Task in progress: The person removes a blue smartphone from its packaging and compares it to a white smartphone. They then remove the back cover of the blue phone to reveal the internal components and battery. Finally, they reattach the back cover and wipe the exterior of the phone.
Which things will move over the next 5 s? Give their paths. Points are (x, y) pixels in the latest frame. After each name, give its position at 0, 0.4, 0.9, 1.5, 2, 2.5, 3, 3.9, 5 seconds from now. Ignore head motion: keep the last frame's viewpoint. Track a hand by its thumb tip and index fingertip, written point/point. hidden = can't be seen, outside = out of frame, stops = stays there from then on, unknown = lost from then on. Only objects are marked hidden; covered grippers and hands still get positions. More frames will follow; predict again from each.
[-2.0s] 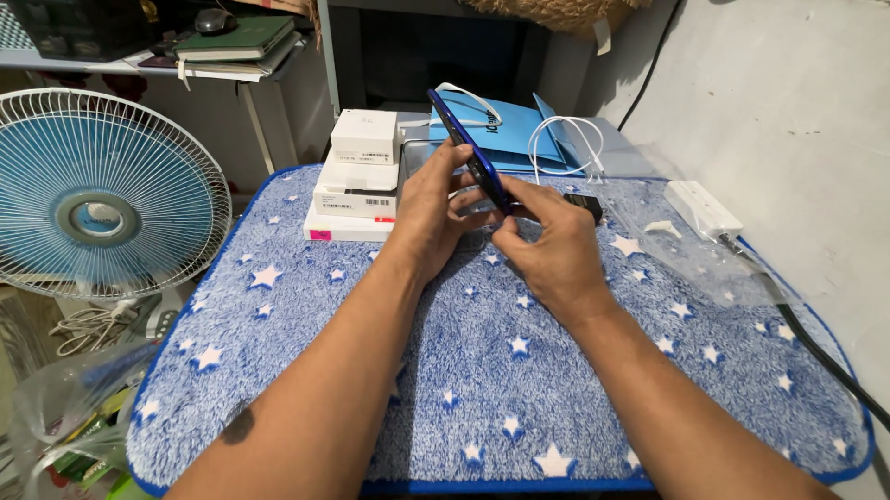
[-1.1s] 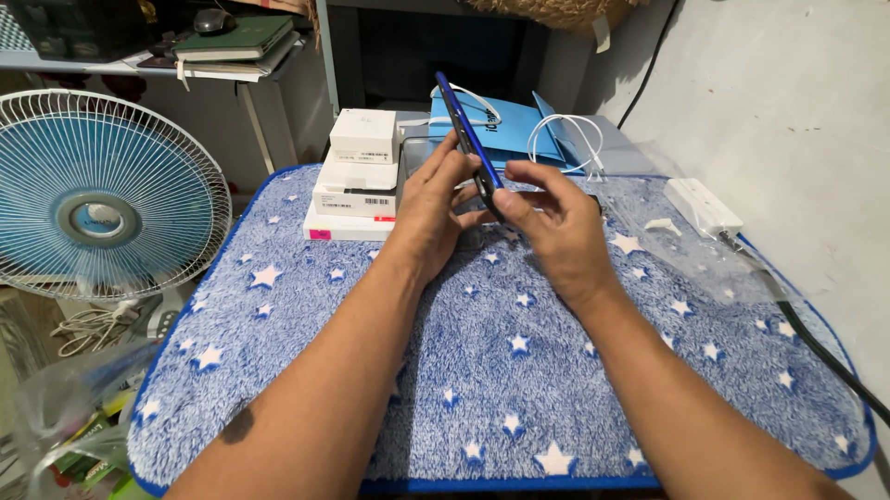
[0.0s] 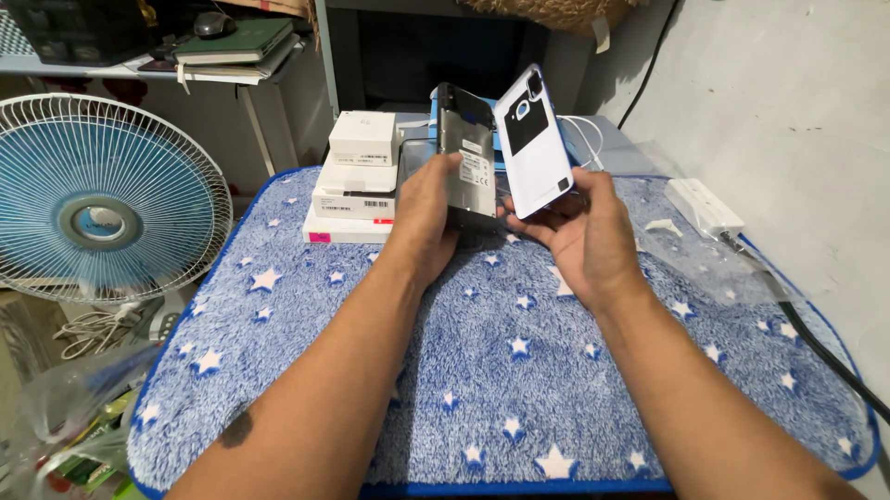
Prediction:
smartphone body with grey labelled interior: (467, 156) (443, 149) (429, 132) (417, 120) (419, 122) (414, 130) (381, 105) (364, 104) (373, 109)
blue phone back cover with white inside: (533, 142) (544, 162) (537, 193) (540, 208) (534, 208) (534, 208) (527, 212) (524, 211) (583, 145)
left hand: (453, 156)/(476, 165) (407, 138)/(453, 135) (394, 127)/(436, 122) (396, 110)/(430, 128) (396, 115)/(433, 131) (390, 119)/(425, 137) (353, 97)/(390, 118) (331, 92)/(370, 98) (336, 97)/(373, 97)
right hand: (579, 168)/(539, 171) (600, 170)/(554, 180) (578, 206)/(566, 201) (577, 220)/(571, 215) (588, 234)/(580, 224) (524, 236)/(532, 235) (528, 202)/(534, 211) (528, 204)/(529, 216) (632, 128)/(634, 125)

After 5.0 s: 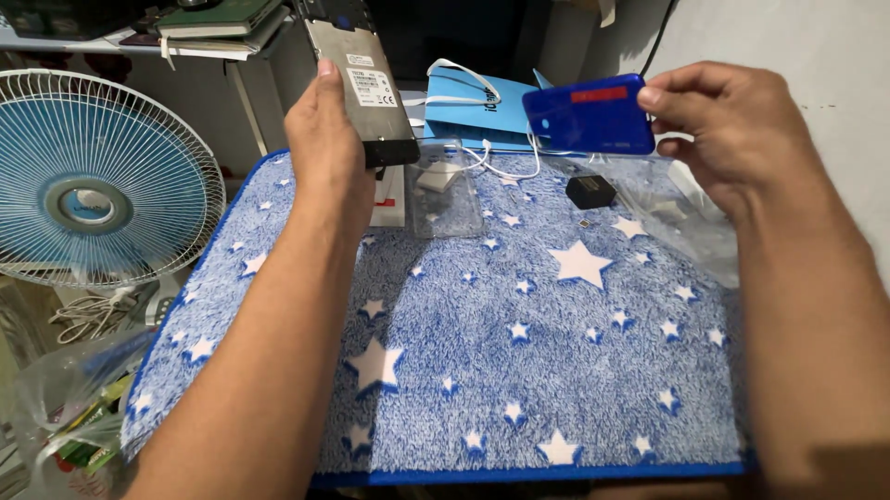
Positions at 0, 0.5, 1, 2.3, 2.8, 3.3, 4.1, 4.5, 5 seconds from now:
smartphone body with grey labelled interior: (364, 78) (369, 79) (380, 84) (459, 140) stops
blue phone back cover with white inside: (590, 117) (536, 177) (512, 162) (546, 186) stops
left hand: (323, 65)/(364, 65) (330, 64)/(372, 66) (341, 69)/(381, 70) (419, 127)/(463, 129) (418, 133)/(456, 133) stops
right hand: (644, 97)/(645, 95) (540, 214)/(539, 205) (501, 203)/(505, 180) (630, 170)/(616, 176) (621, 177)/(612, 184) (600, 172)/(585, 180) (589, 186)/(585, 193) (567, 217)/(567, 219) (564, 233)/(566, 233)

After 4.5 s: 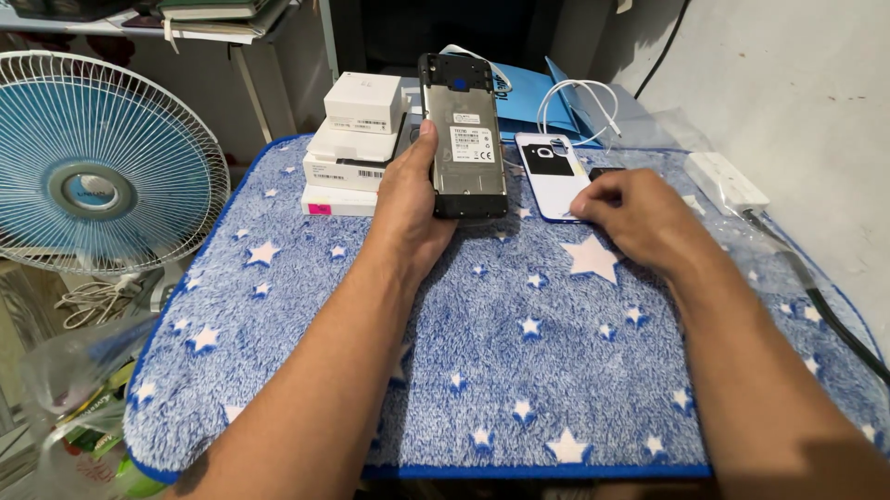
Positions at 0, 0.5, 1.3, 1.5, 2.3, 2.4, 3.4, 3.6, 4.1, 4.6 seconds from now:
right hand: (577, 210)/(576, 212) (573, 226)/(575, 226) (584, 213)/(580, 215) (584, 212)/(582, 215) (581, 229)/(578, 226) (581, 229)/(579, 225) (592, 221)/(582, 214) (587, 225)/(582, 219) (579, 227)/(586, 229) (601, 212)/(596, 214)

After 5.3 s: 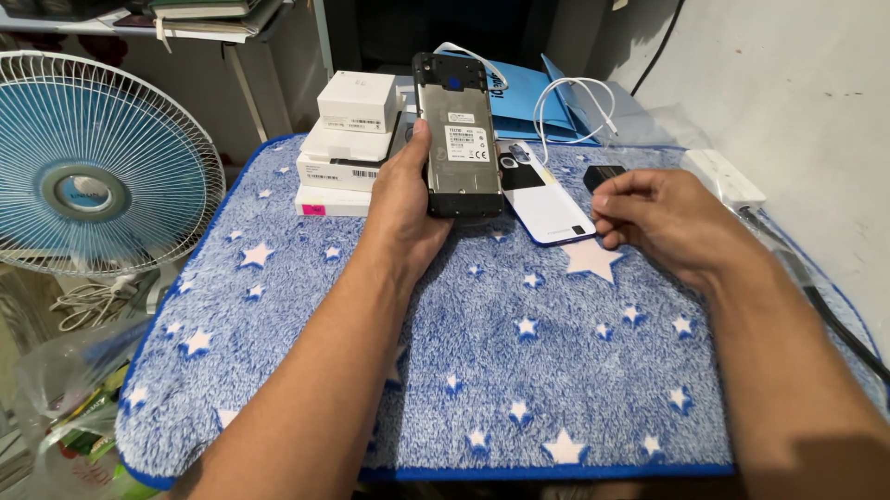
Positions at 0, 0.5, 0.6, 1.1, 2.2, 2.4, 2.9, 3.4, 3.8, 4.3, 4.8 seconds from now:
smartphone body with grey labelled interior: (458, 135) (455, 135) (456, 134) (450, 134) (463, 141) (458, 139) (447, 136) (444, 141) stops
blue phone back cover with white inside: (542, 194) (532, 198) (532, 199) (564, 151) (524, 170) (512, 175) stops
left hand: (415, 122)/(459, 121) (416, 121)/(465, 122) (415, 121)/(461, 122) (408, 121)/(457, 117) (492, 158)/(481, 140) (498, 160)/(480, 142) (483, 168)/(473, 144) (481, 171)/(474, 147) (479, 169)/(475, 151) stops
right hand: (600, 200)/(594, 205) (544, 161)/(548, 164) (543, 160)/(546, 163) (564, 149)/(553, 153) (525, 158)/(522, 163) (518, 160)/(521, 160) (525, 160)/(527, 158) (519, 146)/(520, 155) (515, 144)/(520, 157) (534, 139)/(525, 152) (526, 175)/(525, 157)

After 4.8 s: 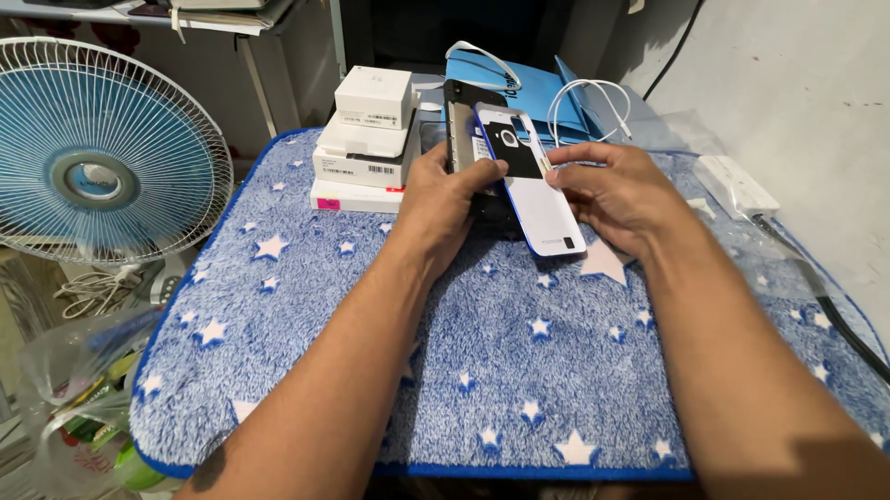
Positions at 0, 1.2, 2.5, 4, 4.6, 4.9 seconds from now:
smartphone body with grey labelled interior: (466, 144) (470, 145) (483, 147) (486, 148) stops
left hand: (499, 166)/(497, 151) (508, 169)/(504, 152) (514, 171)/(510, 155) (514, 173)/(510, 157) (529, 168)/(513, 155) (533, 162)/(514, 158)
right hand: (549, 176)/(547, 159) (547, 154)/(544, 157) (555, 157)/(552, 163) (555, 156)/(552, 159) (548, 155)/(542, 159) (537, 160)/(536, 162)

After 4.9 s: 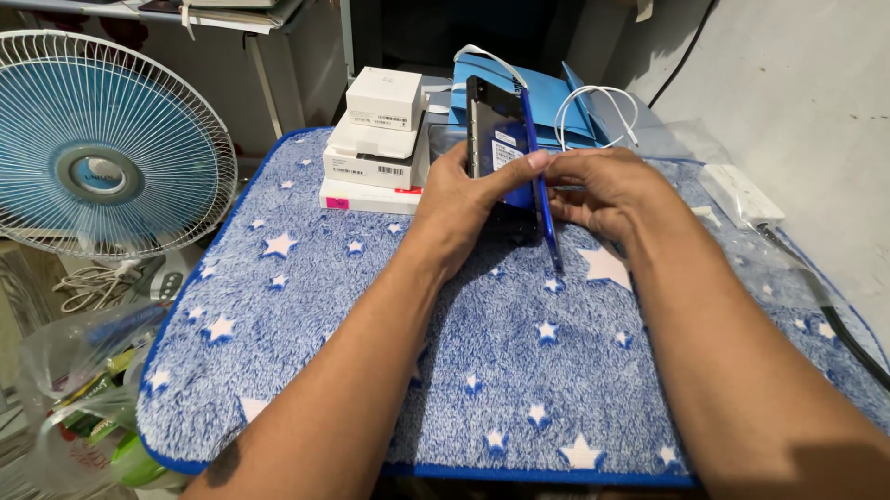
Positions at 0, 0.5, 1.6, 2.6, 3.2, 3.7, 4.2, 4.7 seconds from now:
left hand: (540, 164)/(520, 160) (539, 172)/(518, 160) (536, 171)/(517, 161) (530, 172)/(515, 158) (514, 177)/(510, 153) (513, 175)/(509, 153) (521, 178)/(514, 153) (522, 179)/(516, 157)
right hand: (542, 162)/(541, 164) (543, 167)/(543, 171) (552, 168)/(548, 177) (559, 166)/(552, 173) (584, 163)/(575, 151) (584, 161)/(577, 149) (573, 147)/(571, 151) (571, 149)/(567, 157)

